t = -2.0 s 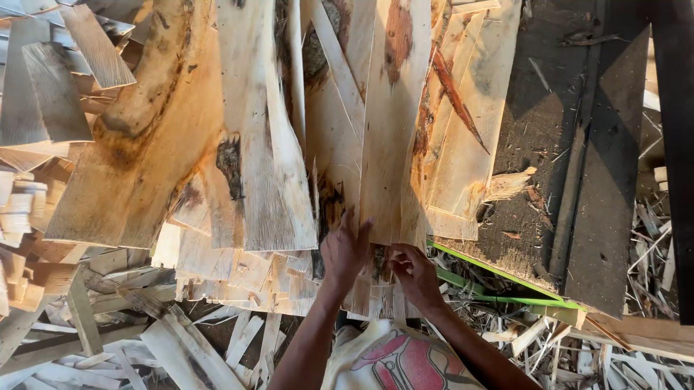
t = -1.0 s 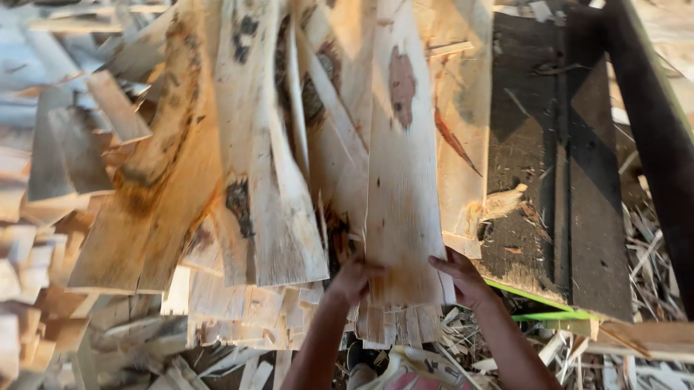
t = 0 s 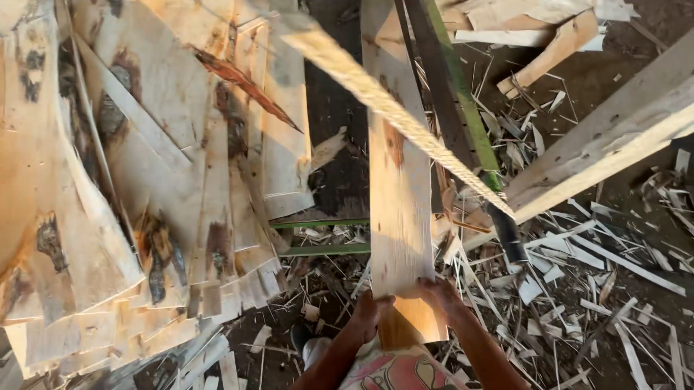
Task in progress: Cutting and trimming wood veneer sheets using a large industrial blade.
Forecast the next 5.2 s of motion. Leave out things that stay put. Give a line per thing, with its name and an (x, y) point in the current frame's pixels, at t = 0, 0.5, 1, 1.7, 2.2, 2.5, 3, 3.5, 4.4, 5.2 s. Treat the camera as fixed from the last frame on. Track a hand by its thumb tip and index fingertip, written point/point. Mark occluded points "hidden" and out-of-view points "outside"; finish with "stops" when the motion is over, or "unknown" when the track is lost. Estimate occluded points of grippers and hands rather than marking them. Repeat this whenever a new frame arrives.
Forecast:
long veneer sheet with reddish-brown patch: (397, 163) (398, 152) (406, 147) (413, 137) (425, 133) (432, 138) (438, 143) (436, 142) (426, 157) (430, 147)
green cutter blade lever with black handle: (453, 87) (453, 87) (454, 90) (458, 82) (476, 74) (472, 80) (471, 91) (466, 99) (456, 117) (471, 118)
left hand: (392, 298)/(393, 289) (390, 303)/(394, 296) (405, 289)/(395, 287) (412, 270)/(404, 276) (433, 290)/(426, 287) (435, 291)/(427, 287) (443, 293)/(436, 300) (446, 277)/(439, 288) (449, 279)/(443, 280) (437, 253)/(439, 254)
right hand: (423, 281)/(417, 279) (437, 275)/(440, 264) (503, 238)/(491, 232) (499, 231)/(497, 227) (522, 215)/(523, 215) (509, 225)/(512, 224) (507, 227)/(509, 227) (496, 232)/(497, 230) (480, 247)/(484, 239) (496, 246)/(501, 236)

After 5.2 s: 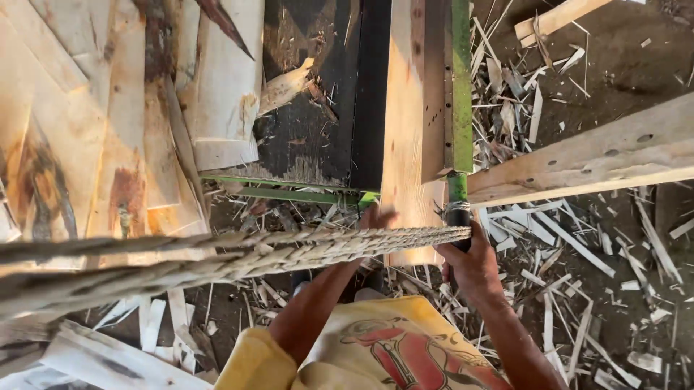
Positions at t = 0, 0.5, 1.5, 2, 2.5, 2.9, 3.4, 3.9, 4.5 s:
long veneer sheet with reddish-brown patch: (404, 92) (402, 66) (399, 78) (396, 74) (386, 41) (382, 50) (374, 84) (373, 87) (307, 107)
green cutter blade lever with black handle: (460, 65) (459, 61) (441, 72) (442, 70) (462, 29) (461, 27) (456, 59) stops
left hand: (390, 214)/(393, 214) (397, 148)/(392, 147) (400, 151)/(383, 138) (392, 152)/(379, 139) (364, 170)/(362, 169) (358, 179)/(355, 178) (357, 236)/(371, 243) (356, 176)/(353, 177) (261, 213)/(258, 185)
right hand: (438, 242)/(448, 230) (437, 241)/(448, 221) (438, 245)/(449, 221) (425, 238)/(435, 224) (429, 233)/(439, 222) (450, 229)/(444, 219) (363, 227)/(359, 234) (371, 231)/(364, 230) (338, 224)/(348, 201)

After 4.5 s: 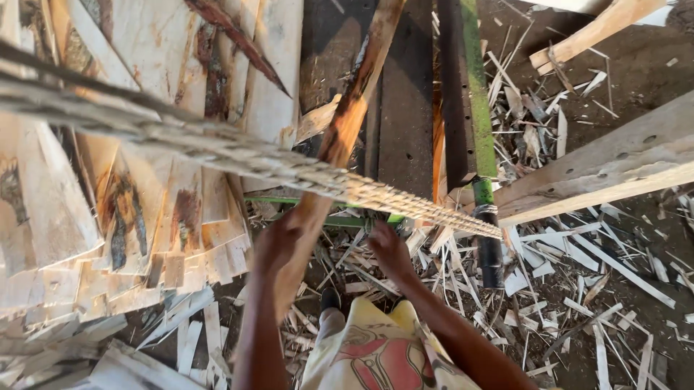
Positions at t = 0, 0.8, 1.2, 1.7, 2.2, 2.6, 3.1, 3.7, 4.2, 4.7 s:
long veneer sheet with reddish-brown patch: (342, 135) (197, 250) (176, 253) (201, 235) (214, 215) (226, 160) (260, 127) (244, 131) (336, 114) (359, 127)
green cutter blade lever with black handle: (472, 70) (472, 70) (472, 70) (472, 70) (472, 70) (469, 113) (485, 92) (449, 107) (466, 100) (467, 102)
left hand: (300, 228)/(298, 204) (250, 286)/(226, 257) (133, 277)/(121, 280) (140, 246)/(123, 231) (192, 224)/(174, 208) (259, 168)/(260, 161) (306, 139)/(309, 136) (314, 143)/(312, 140) (352, 157)/(352, 156) (358, 247)/(354, 228)
right hand: (368, 241)/(377, 220) (270, 221)/(268, 182) (288, 206)/(297, 173) (317, 205)/(328, 168) (371, 197)/(383, 167) (477, 250)/(476, 224) (481, 236)/(491, 211) (442, 248)/(451, 232) (462, 241)/(468, 237) (461, 233)/(466, 230)

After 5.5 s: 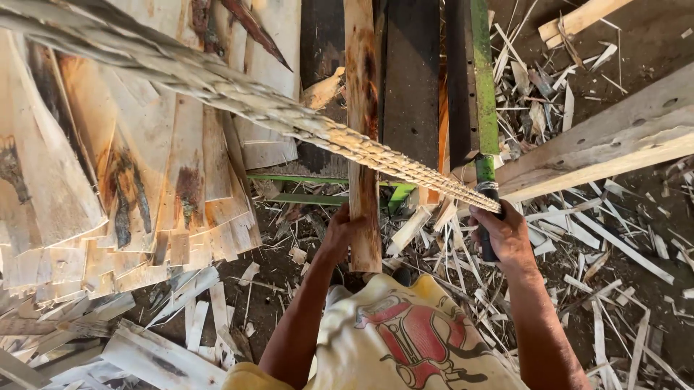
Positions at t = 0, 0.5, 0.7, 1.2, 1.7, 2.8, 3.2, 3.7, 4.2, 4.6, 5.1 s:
long veneer sheet with reddish-brown patch: (363, 97) (365, 99) (364, 101) (362, 100) (368, 115) (363, 118) (366, 124) (373, 124) (368, 124) (295, 114) outside
left hand: (367, 219)/(362, 200) (383, 210)/(365, 188) (371, 217)/(344, 203) (368, 214)/(367, 220) (372, 206)/(377, 211) (360, 152)/(362, 146) (358, 151)/(368, 145) (383, 193)/(378, 172) (375, 197)/(365, 179) (350, 206)/(338, 194) (34, 322)/(31, 312)
right hand: (475, 208)/(475, 209) (473, 210)/(475, 211) (476, 209)/(476, 208) (486, 206)/(482, 206) (394, 246)/(385, 238) (410, 268)/(407, 268) (405, 258)/(397, 242) (400, 253)/(373, 252) (400, 260)/(403, 259) (405, 270)/(404, 265) (92, 254)/(78, 215)

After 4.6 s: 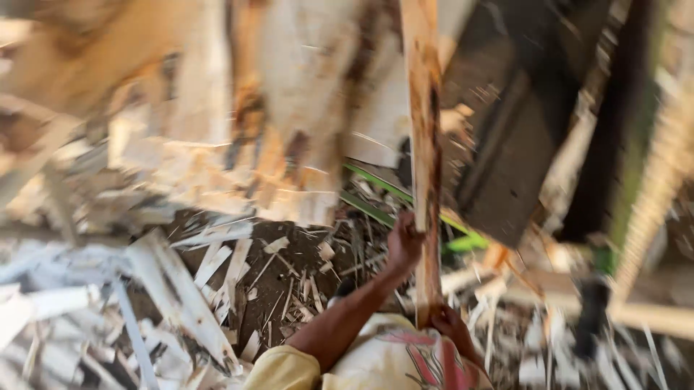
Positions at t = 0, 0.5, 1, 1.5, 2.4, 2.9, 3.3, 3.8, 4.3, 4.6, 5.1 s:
long veneer sheet with reddish-brown patch: (424, 130) (9, 53) hidden hidden hidden hidden hidden hidden hidden hidden hidden
pale veneer strip with brown stain: (622, 215) (622, 215) (622, 215) (622, 215) (622, 215) outside outside hidden outside (612, 73) (514, 88)
left hand: (422, 234)/(417, 217) (160, 203)/(148, 191) (388, 196)/(388, 181) (486, 218)/(487, 200) (505, 207)/(491, 183) (494, 206)/(478, 183) (495, 204)/(480, 180) (496, 174)/(492, 155) (421, 93)/(395, 94) (392, 77)/(398, 87) (356, 33)/(374, 32)
right hand: (431, 315)/(431, 310) (221, 168)/(221, 128) (386, 285)/(384, 279) (423, 326)/(420, 321) (493, 251)/(491, 246) (498, 242)/(496, 239) (540, 257)/(548, 245) (618, 263)/(642, 241) (613, 240)/(597, 213) (620, 227)/(598, 198) (642, 243)/(629, 226)

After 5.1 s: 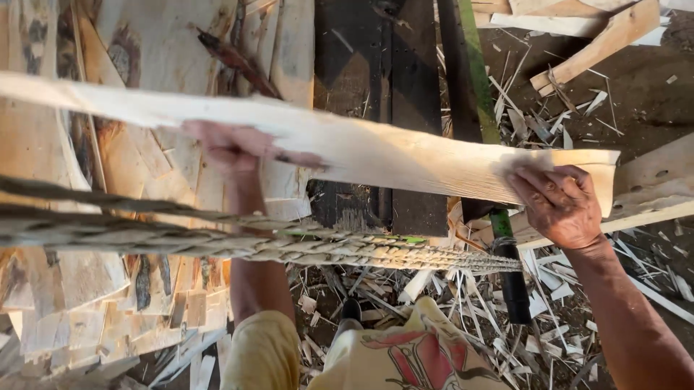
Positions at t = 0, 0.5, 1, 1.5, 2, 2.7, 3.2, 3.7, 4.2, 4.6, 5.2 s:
green cutter blade lever with black handle: (472, 87) (472, 87) (472, 87) (500, 114) (498, 123) (494, 123) (505, 133) (494, 121) (493, 123) (498, 131) (503, 132)
pale veneer strip with brown stain: (304, 141) (229, 204) (213, 213) (253, 196) (301, 190) (376, 156) (372, 165) (350, 173) (402, 167) (412, 179) (437, 157)
left hand: (200, 120)/(220, 108) (113, 245)/(71, 242) (142, 270)/(130, 273) (128, 263)/(125, 262) (262, 201)/(273, 189) (348, 154)/(346, 158) (360, 168)/(361, 169) (353, 179)/(358, 177) (357, 213)/(342, 199) (385, 222)/(382, 220) (426, 200)/(412, 174)
right hand: (530, 184)/(509, 176) (453, 193)/(453, 162) (527, 237)/(522, 228) (502, 271)/(513, 230) (508, 269)/(522, 233) (495, 271)/(515, 240) (554, 240)/(528, 230) (493, 286)/(499, 259) (494, 273)/(499, 256) (493, 271)/(502, 253) (498, 268)/(511, 240)

